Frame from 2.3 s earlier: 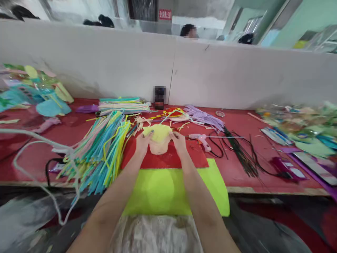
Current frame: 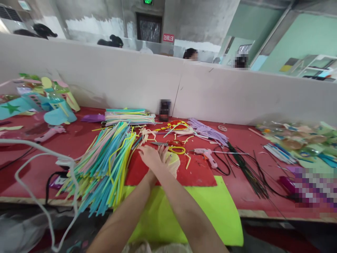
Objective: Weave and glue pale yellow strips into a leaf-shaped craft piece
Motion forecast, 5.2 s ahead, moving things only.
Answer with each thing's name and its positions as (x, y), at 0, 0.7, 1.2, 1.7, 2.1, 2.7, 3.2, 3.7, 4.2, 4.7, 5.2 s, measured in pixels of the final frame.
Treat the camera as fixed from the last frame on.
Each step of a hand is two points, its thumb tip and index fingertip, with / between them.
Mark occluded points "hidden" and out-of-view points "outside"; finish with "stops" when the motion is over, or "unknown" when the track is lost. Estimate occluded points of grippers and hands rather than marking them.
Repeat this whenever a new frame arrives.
long pale yellow pipe cleaner: hidden hidden (137, 163) (173, 143) (180, 147) (187, 148) (184, 149) (183, 150) (190, 154) (188, 160) (179, 160)
right hand: (137, 155)/(140, 150) (129, 159)/(131, 156) (133, 160)/(132, 153) (185, 141)/(182, 137) (193, 145)/(201, 141) (177, 149)/(176, 146) (180, 147)/(182, 148) (179, 148)/(181, 150) (178, 152)/(179, 154) (180, 166)/(180, 170) (177, 163)/(173, 160)

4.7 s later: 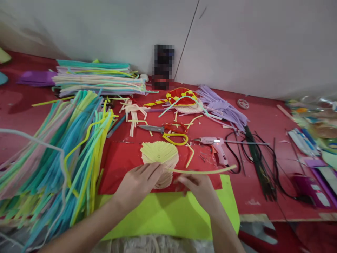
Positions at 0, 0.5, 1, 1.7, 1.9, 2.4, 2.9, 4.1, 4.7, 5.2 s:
long pale yellow pipe cleaner: (193, 172) (177, 165) (172, 168) (177, 160) (173, 160) (174, 162) (176, 162) (174, 157) stops
left hand: (154, 174)/(164, 167) (153, 172)/(161, 168) (154, 182)/(161, 177) (157, 180)/(163, 174) (159, 178)/(164, 174) (154, 173)/(161, 169) (158, 180)/(163, 179) (148, 175)/(157, 165) (156, 181)/(156, 160) (161, 186)/(157, 160)
right hand: (177, 177)/(177, 182) (174, 169)/(168, 165) (168, 177)/(164, 178) (178, 161)/(166, 156) (175, 163)/(165, 159) (172, 170)/(166, 170) (169, 174)/(166, 176) (170, 163)/(164, 164) (168, 163)/(163, 164) (168, 161)/(163, 162)

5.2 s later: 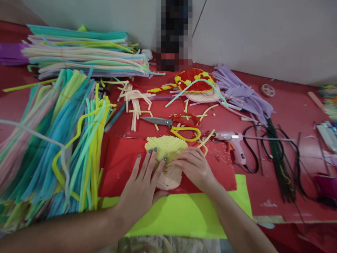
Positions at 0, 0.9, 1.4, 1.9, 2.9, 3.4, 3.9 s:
long pale yellow pipe cleaner: (185, 155) (185, 154) (185, 154) (186, 155) (183, 150) (178, 151) (178, 147)
left hand: (169, 189)/(165, 159) (170, 190)/(173, 163) (168, 189)/(172, 163) (169, 188)/(171, 163) (165, 185)/(168, 161) (162, 185)/(161, 157) (161, 185)/(165, 158)
right hand: (178, 162)/(172, 164) (189, 158)/(183, 158) (185, 169)/(182, 155) (185, 175)/(184, 156) (185, 171)/(174, 162) (178, 169)/(170, 161) (178, 166)/(171, 154)

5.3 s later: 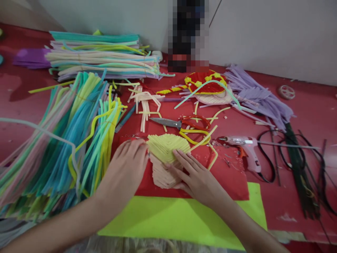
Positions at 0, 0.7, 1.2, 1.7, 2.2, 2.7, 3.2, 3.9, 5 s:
left hand: (146, 157)/(149, 148) (145, 145)/(143, 145) (144, 145)/(142, 145) (165, 185)/(162, 160) (168, 188)/(168, 160) (177, 191)/(177, 155) (176, 186)/(177, 152) (177, 181)/(171, 148) (174, 179)/(174, 152)

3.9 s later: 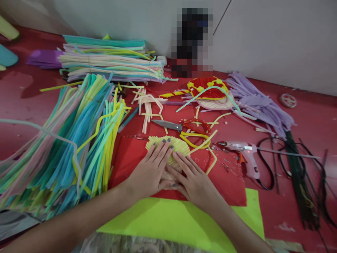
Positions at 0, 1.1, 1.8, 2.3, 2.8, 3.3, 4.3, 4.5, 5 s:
pink hot glue gun: (246, 151) (246, 151) (246, 151) (247, 151) (248, 152) (269, 155) (204, 161) stops
left hand: (176, 183)/(172, 150) (173, 181)/(174, 154) (168, 174)/(172, 151) (156, 175)/(165, 165) (162, 168)/(167, 162) (163, 170)/(168, 169) (167, 173)/(168, 156) stops
right hand: (174, 183)/(166, 166) (174, 183)/(167, 166) (236, 165)/(233, 154) (243, 161)/(254, 159) (243, 158)/(255, 156) (248, 162)/(275, 160) (198, 173)/(207, 166) stops

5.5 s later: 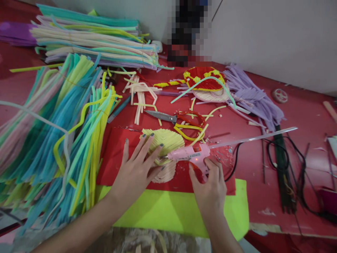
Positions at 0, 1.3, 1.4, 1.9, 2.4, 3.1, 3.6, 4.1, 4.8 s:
pink hot glue gun: (197, 154) (207, 153) (209, 153) (215, 152) (220, 150) (222, 150) (274, 151) (246, 146) (246, 146)
left hand: (161, 164)/(161, 148) (160, 165)/(162, 147) (160, 165)/(162, 147) (159, 165)/(161, 148) (160, 165)/(161, 148) (158, 164)/(161, 148) (158, 165)/(161, 147) (151, 162)/(154, 157) (147, 161)/(155, 156)
right hand: (192, 165)/(201, 159) (202, 164)/(210, 159) (203, 164)/(212, 159) (207, 163)/(217, 159) (213, 162)/(223, 157) (214, 163)/(225, 157) (254, 156)/(272, 161) (246, 150)/(269, 146) (194, 139)/(189, 139)

